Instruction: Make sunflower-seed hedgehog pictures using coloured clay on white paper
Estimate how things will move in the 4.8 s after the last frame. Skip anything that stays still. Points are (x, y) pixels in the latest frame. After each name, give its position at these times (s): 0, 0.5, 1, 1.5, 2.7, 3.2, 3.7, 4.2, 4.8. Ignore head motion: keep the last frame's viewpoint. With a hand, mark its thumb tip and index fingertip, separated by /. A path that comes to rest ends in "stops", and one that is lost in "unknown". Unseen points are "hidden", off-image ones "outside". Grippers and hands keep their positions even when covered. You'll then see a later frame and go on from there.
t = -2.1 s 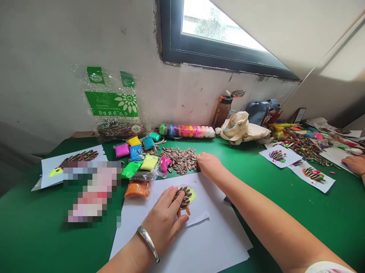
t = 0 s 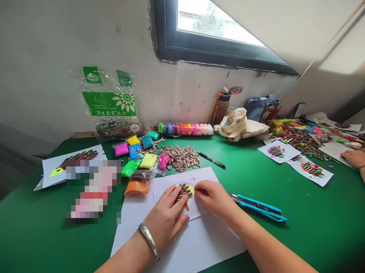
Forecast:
left hand: (183, 214)/(188, 197) (184, 213)/(188, 197) (184, 213)/(188, 196) (183, 214)/(188, 195) (185, 216)/(187, 193) (191, 216)/(189, 190) (193, 217)/(190, 190) (191, 217)/(190, 189) (182, 207)/(183, 187)
right hand: (199, 191)/(194, 195) (197, 193)/(195, 197) (196, 193)/(196, 200) (203, 177)/(200, 180) (192, 180)/(189, 182) (193, 180)/(190, 186) (193, 181)/(189, 186) (199, 176)/(194, 180) (198, 164)/(195, 167)

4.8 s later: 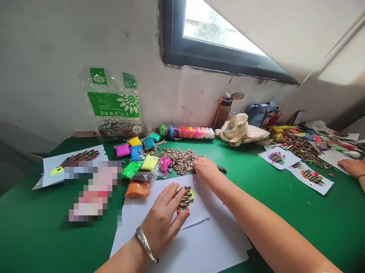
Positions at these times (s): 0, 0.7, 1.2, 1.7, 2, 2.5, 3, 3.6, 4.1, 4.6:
right hand: (201, 168)/(197, 170) (203, 169)/(199, 168) (207, 174)/(200, 174) (200, 189)/(193, 190) (199, 189)/(194, 191) (198, 189)/(193, 189) (197, 191)/(196, 197) (206, 163)/(203, 166) (207, 164)/(203, 164) (199, 190)/(199, 195)

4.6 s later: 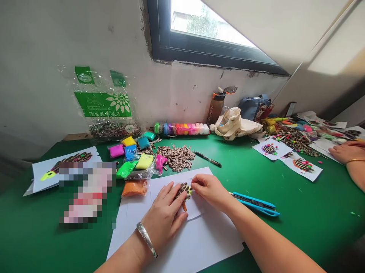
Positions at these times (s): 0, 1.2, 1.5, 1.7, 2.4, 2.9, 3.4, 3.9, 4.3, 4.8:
right hand: (193, 186)/(194, 191) (196, 188)/(195, 194) (193, 190)/(194, 196) (196, 187)/(194, 193) (197, 187)/(189, 188) (198, 193)/(192, 198) (195, 187)/(183, 183) (193, 189)/(183, 190) (189, 190)/(180, 190) (197, 186)/(187, 180)

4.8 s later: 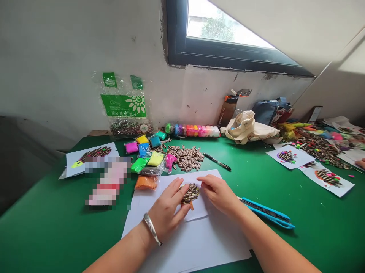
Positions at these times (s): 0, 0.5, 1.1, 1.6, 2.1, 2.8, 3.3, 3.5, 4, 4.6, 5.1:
paper card with clay and seed hedgehog: (190, 194) (187, 195) (186, 195) (183, 198) stops
left hand: (185, 205)/(189, 186) (182, 203)/(185, 190) (175, 197)/(179, 185) (167, 198)/(174, 198) (163, 196)/(168, 206) (164, 193)/(170, 201) (163, 194)/(167, 201) (163, 194)/(168, 199) (168, 196)/(174, 198) (171, 199)/(177, 201) (174, 200)/(178, 196)
right hand: (205, 186)/(195, 179) (199, 196)/(192, 190) (198, 192)/(194, 190) (191, 187)/(189, 196) (176, 200)/(175, 200) (173, 192)/(177, 197) (173, 188)/(176, 191) (171, 177)/(173, 180) (178, 185)/(177, 194) (177, 188)/(178, 197) (182, 184)/(183, 193)

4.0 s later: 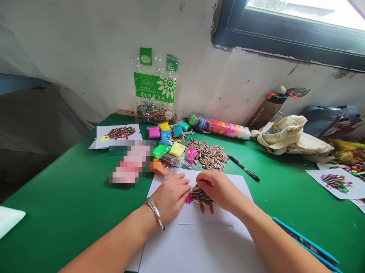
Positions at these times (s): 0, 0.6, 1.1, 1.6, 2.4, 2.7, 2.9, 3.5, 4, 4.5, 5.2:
left hand: (189, 190)/(194, 193) (192, 194)/(197, 197) (195, 196)/(199, 192) (195, 198)/(200, 192) (193, 198)/(199, 189) (194, 199)/(198, 188) (196, 202)/(199, 187) (194, 201)/(198, 189) (184, 186)/(186, 177) (184, 187)/(187, 183) (184, 189)/(188, 187)
right hand: (201, 181)/(198, 190) (199, 184)/(198, 193) (206, 181)/(204, 190) (206, 189)/(208, 200) (232, 186)/(220, 180) (227, 195)/(216, 189) (226, 200)/(215, 189) (224, 198)/(215, 189) (209, 171)/(204, 171) (179, 147)/(180, 146) (167, 142)/(171, 144)

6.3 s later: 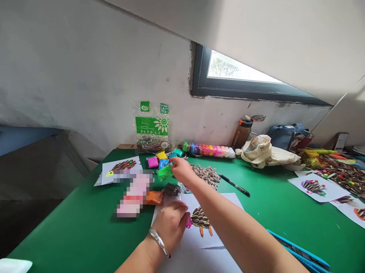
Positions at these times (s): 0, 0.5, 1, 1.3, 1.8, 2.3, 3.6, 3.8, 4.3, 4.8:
bag of bright green clay: (165, 172) (195, 206) (199, 208) (195, 207) (199, 212) (203, 215) (199, 212) (198, 212) stops
left hand: (187, 212)/(191, 210) (208, 211)/(206, 207) (209, 211)/(210, 206) (201, 211)/(201, 203) (205, 216)/(208, 211) (208, 213)/(212, 217) (207, 213)/(206, 213) stops
right hand: (175, 168)/(170, 161) (209, 205)/(202, 197) (212, 210)/(216, 210) (209, 205)/(209, 206) (212, 213)/(215, 218) (218, 211)/(219, 218) (212, 207)/(212, 217) (210, 212)/(212, 216) (206, 219)/(203, 223) (210, 224)/(213, 228)

